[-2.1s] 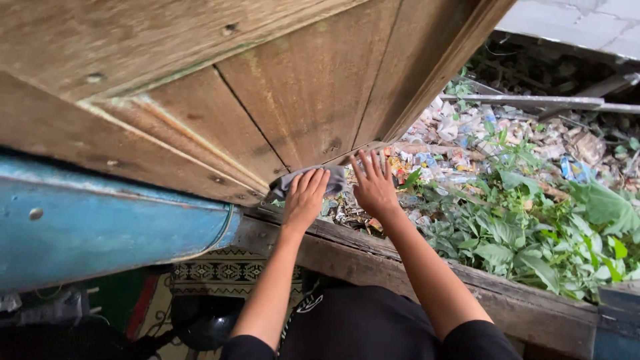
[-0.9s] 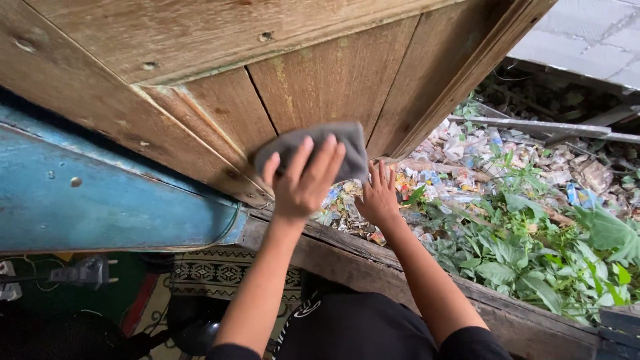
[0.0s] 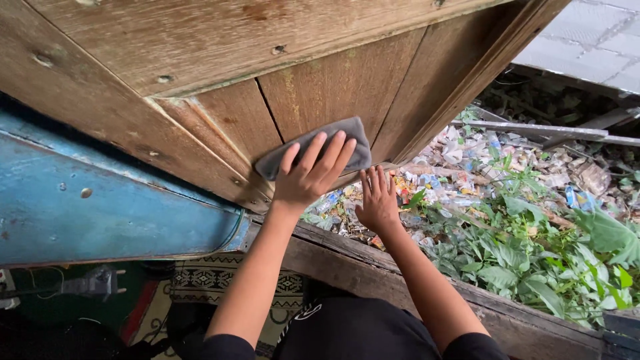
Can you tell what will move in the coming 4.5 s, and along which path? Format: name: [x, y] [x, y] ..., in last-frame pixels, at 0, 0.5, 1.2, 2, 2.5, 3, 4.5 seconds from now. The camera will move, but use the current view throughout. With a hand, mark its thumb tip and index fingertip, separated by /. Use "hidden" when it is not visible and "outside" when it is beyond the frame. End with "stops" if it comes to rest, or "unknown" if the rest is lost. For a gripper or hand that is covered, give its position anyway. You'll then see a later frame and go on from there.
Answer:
grey cloth: [314, 150] [312, 153] [308, 150] [316, 128] [336, 131] [338, 124] [326, 80]
wooden window shutter: [322, 72] [327, 71] [328, 74] [320, 67] [303, 59] [298, 62] [294, 33]
left hand: [345, 162]/[354, 141] [334, 156]/[342, 145] [318, 157]/[329, 142] [329, 132]/[340, 117] [346, 127]/[351, 113] [356, 123]/[362, 105] [342, 82]/[347, 68]
right hand: [358, 209]/[364, 171] [358, 206]/[364, 169] [367, 203]/[365, 168] [369, 192]/[364, 158] [369, 173]/[361, 145] [366, 164]/[360, 143] [365, 170]/[361, 145]

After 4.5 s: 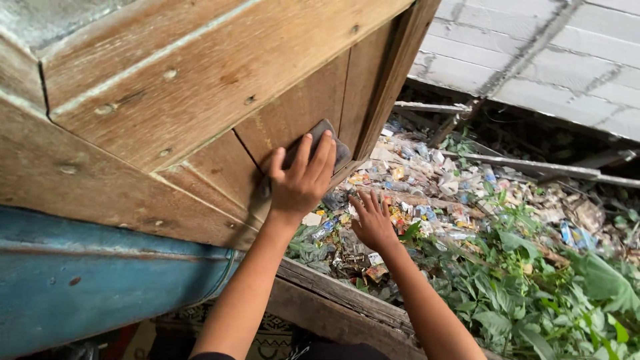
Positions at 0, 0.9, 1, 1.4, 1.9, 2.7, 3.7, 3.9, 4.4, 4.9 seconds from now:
grey cloth: [312, 153] [310, 174] [309, 177] [323, 166] [315, 156] [343, 153] [328, 186] [328, 185] [310, 199] [310, 204]
wooden window shutter: [280, 108] [252, 118] [251, 118] [262, 116] [276, 116] [265, 126] [229, 139] [248, 139] [270, 138] [287, 126]
left hand: [329, 155]/[333, 141] [338, 171]/[339, 160] [337, 174]/[339, 165] [341, 160]/[349, 150] [336, 161]/[346, 145] [363, 155]/[370, 139] [351, 188]/[357, 177] [339, 189]/[348, 178] [319, 205]/[326, 191] [326, 213]/[332, 202]
right hand: [355, 222]/[350, 196] [343, 210]/[339, 185] [344, 208]/[341, 185] [349, 211]/[344, 186] [352, 210]/[346, 185] [353, 211]/[350, 187] [352, 206]/[349, 184] [353, 206]/[352, 184] [352, 210]/[353, 185] [338, 219]/[337, 198]

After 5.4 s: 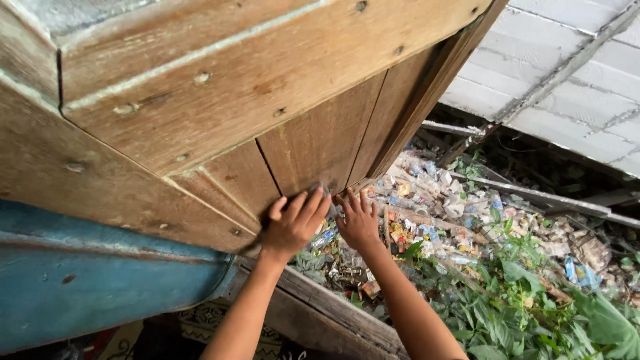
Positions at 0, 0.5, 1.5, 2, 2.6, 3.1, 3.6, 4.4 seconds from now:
grey cloth: [305, 198] [310, 203] [290, 196] [288, 194] [285, 190] [284, 212] [302, 195] [296, 210]
wooden window shutter: [310, 116] [303, 108] [324, 110] [332, 102] [340, 103] [341, 106] [356, 102] [348, 96]
left hand: [320, 208]/[329, 197] [323, 206]/[330, 198] [303, 196]/[311, 183] [302, 196]/[311, 179] [300, 189]/[302, 178] [309, 215]/[324, 206] [321, 199]/[332, 186] [319, 230]/[336, 216]
right hand: [338, 218]/[338, 198] [338, 216]/[338, 197] [337, 218]/[341, 197] [337, 216]/[341, 194] [338, 215]/[342, 195] [342, 224]/[344, 198] [339, 218]/[351, 202] [342, 220]/[340, 194]

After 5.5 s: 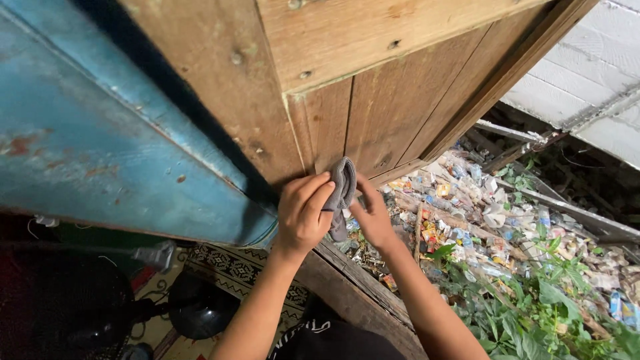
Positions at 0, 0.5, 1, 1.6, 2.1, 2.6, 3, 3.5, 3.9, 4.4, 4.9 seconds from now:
grey cloth: [340, 192] [298, 195] [280, 191] [276, 204] [251, 198] [262, 205] [248, 190] [273, 196] [265, 200] [263, 200] [270, 211]
left hand: [326, 188]/[337, 181] [291, 200]/[276, 185] [248, 216]/[244, 200] [209, 221]/[214, 214] [199, 231]/[208, 220] [191, 232]/[199, 220] [192, 229]/[197, 214] [220, 219]/[222, 200] [190, 209]/[194, 205] [181, 209]/[186, 203] [180, 212]/[186, 205]
right hand: [343, 195]/[336, 169] [309, 206]/[321, 174] [265, 204]/[291, 171] [265, 211]/[279, 193] [229, 212]/[262, 176] [247, 207]/[265, 190] [231, 194]/[252, 172] [258, 213]/[269, 184] [250, 212]/[267, 186] [249, 210]/[267, 182] [262, 217]/[268, 196]

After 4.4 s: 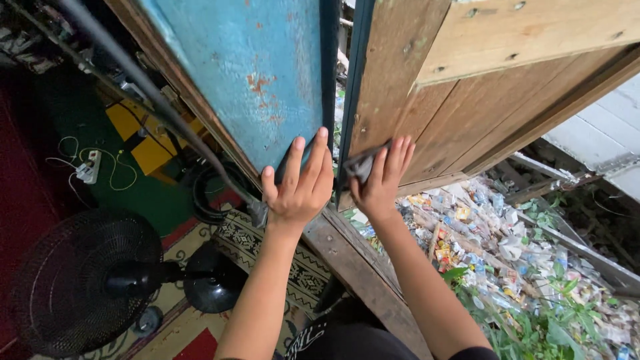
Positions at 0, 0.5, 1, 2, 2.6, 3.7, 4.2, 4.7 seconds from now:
grey cloth: [368, 164] [362, 179] [364, 162] [376, 136] [369, 150] [363, 143] [363, 143] [361, 155]
right hand: [348, 172]/[380, 147] [348, 186]/[369, 164] [342, 170]/[376, 149] [367, 144]/[388, 138] [343, 170]/[373, 150] [350, 163]/[374, 143] [348, 166]/[371, 142] [363, 172]/[370, 150]

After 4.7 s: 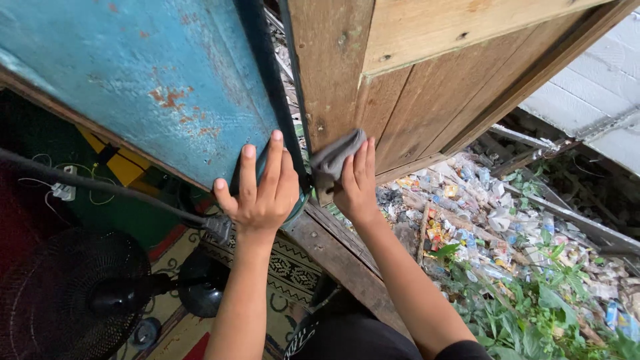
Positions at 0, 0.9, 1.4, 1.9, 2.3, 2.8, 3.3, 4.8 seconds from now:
grey cloth: [337, 157] [329, 144] [329, 158] [328, 169] [323, 173] [318, 158] [338, 190] [342, 262]
left hand: [283, 150]/[284, 145] [278, 162]/[281, 156] [279, 160]/[282, 154] [278, 157]/[280, 150] [274, 155]/[277, 147] [273, 155]/[277, 150] [310, 197]/[310, 172] [330, 287]/[350, 265]
right hand: [342, 174]/[346, 152] [314, 165]/[331, 147] [336, 172]/[329, 158] [337, 183]/[324, 170] [331, 185]/[321, 172] [319, 172]/[314, 161] [344, 205]/[333, 190] [348, 270]/[356, 254]

